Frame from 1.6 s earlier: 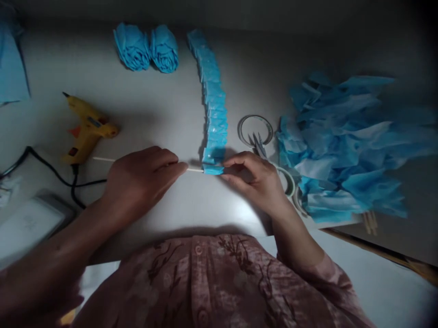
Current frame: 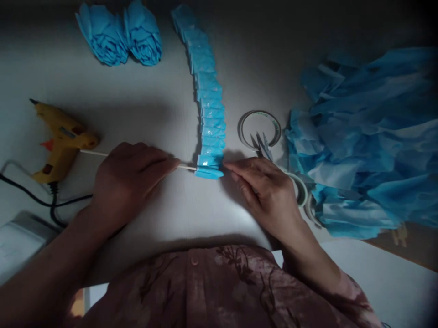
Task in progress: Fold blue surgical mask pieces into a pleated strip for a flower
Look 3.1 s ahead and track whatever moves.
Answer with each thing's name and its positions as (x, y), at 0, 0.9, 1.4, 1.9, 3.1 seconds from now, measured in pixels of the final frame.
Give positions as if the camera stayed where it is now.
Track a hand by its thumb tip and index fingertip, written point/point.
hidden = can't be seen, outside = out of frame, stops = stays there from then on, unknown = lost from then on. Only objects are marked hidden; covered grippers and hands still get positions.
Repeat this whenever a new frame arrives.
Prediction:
right hand: (240, 176)/(219, 165) (223, 182)/(202, 168) (222, 179)/(201, 167) (243, 182)/(215, 166) (205, 185)/(200, 166)

